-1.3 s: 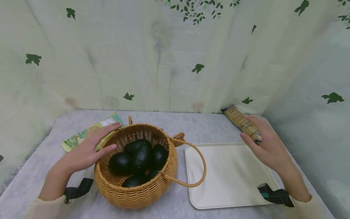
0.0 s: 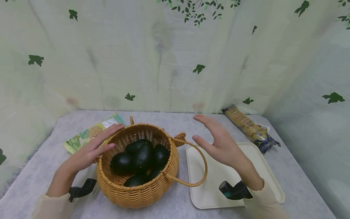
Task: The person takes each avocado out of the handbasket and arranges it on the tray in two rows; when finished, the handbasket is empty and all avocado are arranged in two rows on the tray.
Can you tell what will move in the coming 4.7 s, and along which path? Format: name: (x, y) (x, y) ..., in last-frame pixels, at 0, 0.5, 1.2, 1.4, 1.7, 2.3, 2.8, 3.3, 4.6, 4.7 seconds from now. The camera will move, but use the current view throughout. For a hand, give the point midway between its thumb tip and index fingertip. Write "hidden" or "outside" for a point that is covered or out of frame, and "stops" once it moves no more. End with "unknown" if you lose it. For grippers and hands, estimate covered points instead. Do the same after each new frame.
right hand: (189, 128) (167, 131) (146, 136) (141, 137) (134, 139) (128, 143) (132, 148) (132, 149) (130, 153) (130, 153)

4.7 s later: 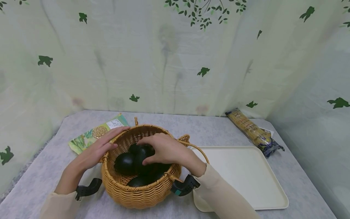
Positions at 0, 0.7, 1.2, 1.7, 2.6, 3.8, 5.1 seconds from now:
dark green avocado: (144, 157) (146, 158) (146, 159) (146, 159) (147, 159) (155, 159) (172, 154)
right hand: (135, 153) (134, 158) (135, 161) (133, 158) (136, 156) (150, 153) (174, 146)

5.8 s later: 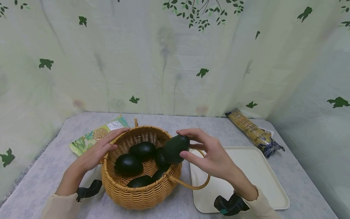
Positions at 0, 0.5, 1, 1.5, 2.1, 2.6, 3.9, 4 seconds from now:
dark green avocado: (176, 150) (175, 149) (185, 146) (198, 138) (206, 135) (210, 136) (207, 152) (208, 152)
right hand: (175, 144) (176, 145) (185, 140) (198, 132) (206, 129) (207, 129) (200, 143) (200, 143)

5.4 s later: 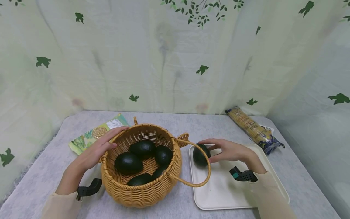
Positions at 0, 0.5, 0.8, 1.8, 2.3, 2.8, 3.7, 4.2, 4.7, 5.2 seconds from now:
right hand: (197, 151) (198, 149) (199, 146) (185, 129) (168, 130) (154, 134) (131, 141) (122, 148) (118, 151) (120, 152)

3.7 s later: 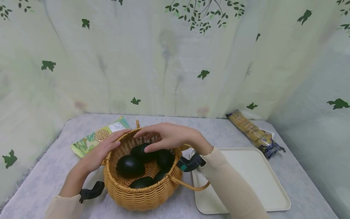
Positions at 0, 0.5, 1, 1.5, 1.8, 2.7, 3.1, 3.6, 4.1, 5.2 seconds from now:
right hand: (135, 144) (125, 150) (121, 153) (123, 155) (124, 153) (132, 156) (134, 156) (134, 156) (136, 158) (134, 155)

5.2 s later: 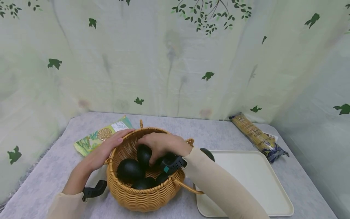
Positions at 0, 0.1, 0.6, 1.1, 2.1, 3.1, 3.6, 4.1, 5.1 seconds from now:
dark green avocado: (145, 156) (144, 155) (144, 154) (146, 154) (156, 153) (171, 153) (182, 154) (189, 155) (213, 145)
right hand: (137, 154) (137, 153) (135, 152) (138, 152) (148, 150) (165, 148) (177, 151) (184, 152) (208, 143)

